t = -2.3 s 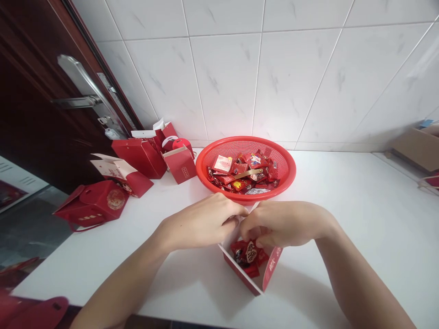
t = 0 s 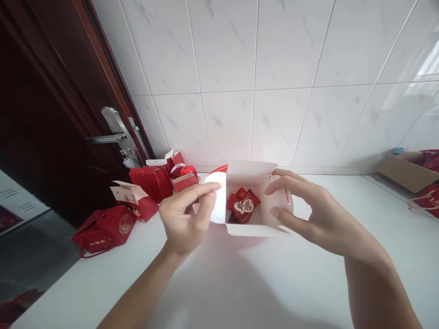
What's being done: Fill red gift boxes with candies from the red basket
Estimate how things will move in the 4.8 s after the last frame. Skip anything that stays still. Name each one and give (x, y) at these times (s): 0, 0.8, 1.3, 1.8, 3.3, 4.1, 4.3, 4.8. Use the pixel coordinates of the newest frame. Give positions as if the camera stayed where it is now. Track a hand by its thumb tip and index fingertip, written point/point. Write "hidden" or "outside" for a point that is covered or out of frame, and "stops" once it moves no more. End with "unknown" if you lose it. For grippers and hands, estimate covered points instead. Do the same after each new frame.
red cube gift box: (248, 199) (263, 300) (266, 311) (261, 313) (252, 289) (244, 288) stops
bunch of red wrapped candies: (242, 205) (260, 294) (264, 312) hidden hidden (246, 281) (244, 284) (247, 285)
left hand: (208, 196)/(219, 193) (229, 273)/(232, 291) (247, 307)/(251, 325) (237, 317)/outside (238, 282)/(249, 287) (220, 288)/(234, 292) (226, 278)/(235, 286) (226, 287)/(232, 294)
right hand: (278, 212)/(269, 209) (293, 275)/(286, 288) (276, 267)/(280, 286) unknown

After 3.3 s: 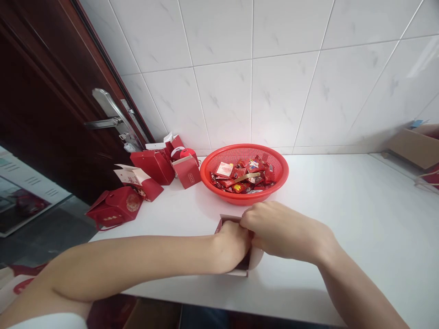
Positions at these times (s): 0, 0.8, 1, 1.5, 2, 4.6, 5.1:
red cube gift box: (246, 253) (238, 252) (239, 251) (239, 252) (240, 253) (233, 233) (233, 235)
bunch of red wrapped candies: hidden (241, 247) (239, 249) (242, 250) (243, 247) (238, 232) hidden
left hand: (235, 249)/(244, 253) (217, 252)/(230, 256) (222, 244)/(231, 251) (222, 252)/(228, 257) (217, 252)/(224, 260) (225, 231)/(235, 213) (237, 226)/(236, 207)
right hand: (267, 234)/(263, 246) (261, 234)/(255, 243) (262, 234)/(264, 244) (262, 233)/(263, 243) (260, 232)/(253, 240) unknown

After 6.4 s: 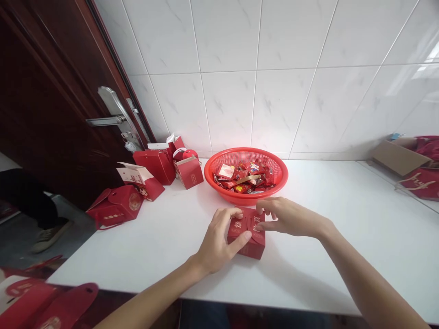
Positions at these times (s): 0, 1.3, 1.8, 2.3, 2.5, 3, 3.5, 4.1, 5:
red cube gift box: (248, 233) (332, 200) (349, 194) (374, 186) stops
red gift box with rope handles: (116, 207) (116, 207) (116, 207) (116, 207) (116, 207) (116, 207) (153, 212) (245, 229) (246, 230)
left hand: (246, 231)/(243, 218) (255, 233)/(258, 228) (259, 241)/(263, 237) (257, 235)/(253, 239) (233, 211)/(233, 219) unknown
right hand: (257, 225)/(265, 222) (337, 199)/(338, 191) unknown

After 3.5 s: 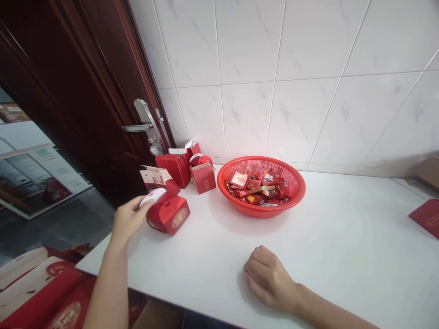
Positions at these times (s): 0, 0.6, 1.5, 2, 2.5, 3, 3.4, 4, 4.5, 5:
red gift box with rope handles: (168, 213) (257, 243) (258, 243) (258, 248) (260, 244) (260, 245) (259, 237) stops
left hand: (156, 198)/(153, 200) (253, 216)/(256, 213) (266, 270)/(269, 224) (265, 261)/(270, 227) (263, 237)/(269, 221) (269, 257)/(255, 228) (255, 251)/(253, 222) (234, 224)/(244, 235) (252, 241)/(248, 243) (253, 240)/(241, 255)
right hand: (250, 271)/(248, 278) (273, 238)/(268, 238) (268, 255)/(261, 248) (258, 269)/(254, 233) (263, 256)/(259, 226) (268, 256)/(263, 226) (274, 261)/(276, 214) (289, 249)/(286, 234) (287, 241)/(282, 235) (278, 237)/(285, 236)

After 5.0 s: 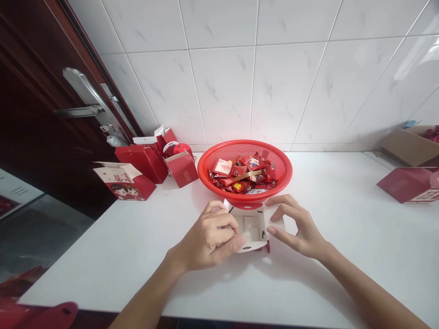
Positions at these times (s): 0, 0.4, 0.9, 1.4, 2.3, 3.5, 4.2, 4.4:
red gift box with rope handles: (248, 229) (245, 239) (243, 245) (243, 244) (243, 248) (243, 240) stops
long gold stick packet: (248, 174) (248, 174) (248, 174) (248, 174) (248, 174) (244, 176) (241, 152) (232, 142)
left hand: (242, 236)/(230, 253) (245, 264)/(245, 223) (244, 276)/(248, 219) (245, 278)/(249, 220) (252, 288)/(249, 227) (236, 177)/(238, 179) (245, 153)/(235, 162) (241, 138)/(233, 150)
right hand: (268, 227)/(276, 226) (266, 237)/(262, 228) (265, 245)/(255, 231) (263, 249)/(250, 227) (266, 260)/(249, 236) (263, 173)/(257, 171) (256, 161)/(256, 163) (257, 161)/(257, 162)

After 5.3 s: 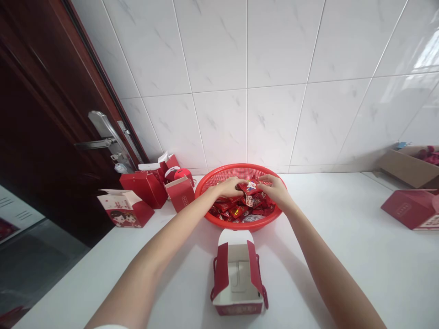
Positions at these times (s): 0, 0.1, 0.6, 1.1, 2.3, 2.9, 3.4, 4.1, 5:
left hand: (242, 195)/(248, 186) (242, 196)/(248, 186) (243, 192)/(248, 184) (240, 191)/(245, 185) (243, 184)/(240, 189) (239, 182)/(233, 189) unknown
right hand: (257, 184)/(256, 181) (257, 184)/(256, 181) (256, 184)/(255, 180) (253, 184)/(251, 183) (253, 184)/(252, 182) (251, 187)/(248, 184) (247, 201)/(241, 202) (247, 205)/(243, 208) (247, 198)/(244, 199)

